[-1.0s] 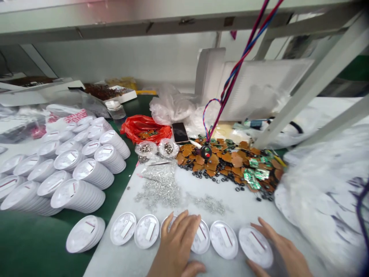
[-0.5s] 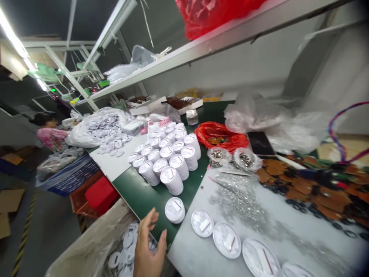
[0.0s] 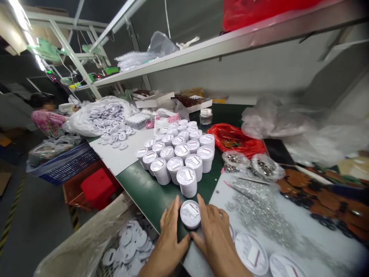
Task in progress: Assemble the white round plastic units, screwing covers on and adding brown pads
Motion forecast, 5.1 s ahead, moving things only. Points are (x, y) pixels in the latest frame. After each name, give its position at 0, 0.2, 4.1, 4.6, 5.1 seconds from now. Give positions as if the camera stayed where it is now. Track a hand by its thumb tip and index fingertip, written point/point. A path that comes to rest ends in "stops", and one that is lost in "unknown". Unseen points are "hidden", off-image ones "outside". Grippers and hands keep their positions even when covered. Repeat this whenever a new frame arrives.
white round plastic unit: hidden hidden outside (210, 258) (209, 254)
left hand: (184, 232)/(178, 198) (185, 229)/(180, 196) outside/(236, 260) outside/(201, 231) (181, 210)/(172, 189)

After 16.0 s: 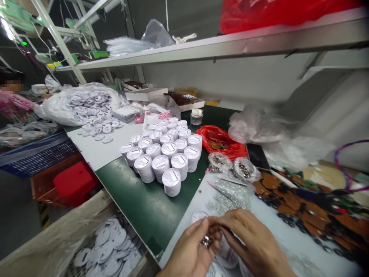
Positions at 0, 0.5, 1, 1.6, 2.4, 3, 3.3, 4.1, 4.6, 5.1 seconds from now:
handful of small metal parts: hidden hidden hidden hidden hidden hidden hidden hidden (181, 225) (199, 240)
right hand: (223, 230)/(212, 222) (221, 234)/(210, 225) (218, 231)/(214, 236) (219, 229)/(214, 230) (212, 234)/(209, 237) (207, 215)/(207, 222) (205, 215)/(204, 221) (222, 217)/(212, 211) (209, 209)/(204, 202) (212, 231)/(206, 230)

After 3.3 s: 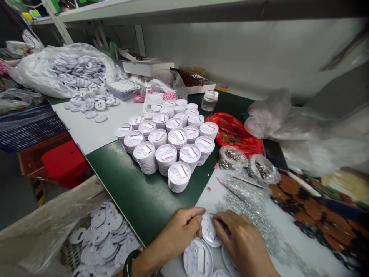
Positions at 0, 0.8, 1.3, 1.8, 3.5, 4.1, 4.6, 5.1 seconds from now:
handful of small metal parts: hidden hidden (189, 231) (212, 252) hidden hidden hidden outside
left hand: (203, 217)/(208, 212) (197, 204)/(202, 204) (185, 206)/(201, 207) (207, 222)/(221, 223) outside (224, 249)/(226, 248) (221, 248)/(223, 247) (216, 237)/(234, 245)
right hand: (217, 219)/(214, 225) (241, 227)/(227, 216) (225, 216)/(218, 206) (232, 246)/(224, 244) outside/(256, 276) (247, 247)/(237, 249) (256, 261)/(238, 245) outside/(234, 265)

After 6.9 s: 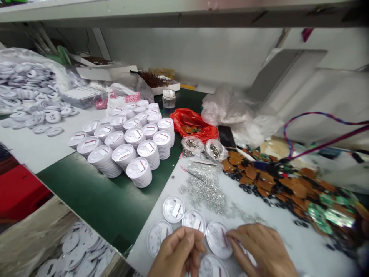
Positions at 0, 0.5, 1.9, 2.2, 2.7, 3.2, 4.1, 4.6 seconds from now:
left hand: (198, 230)/(203, 241) (188, 224)/(193, 233) (202, 225)/(217, 230) (222, 244)/(225, 257) (227, 243)/(220, 271) (237, 257)/(237, 274) (224, 246)/(227, 263) (221, 247)/(225, 262)
right hand: (234, 239)/(227, 235) (221, 226)/(213, 228) (220, 253)/(209, 251) (231, 249)/(221, 245) (232, 258)/(223, 254) unknown

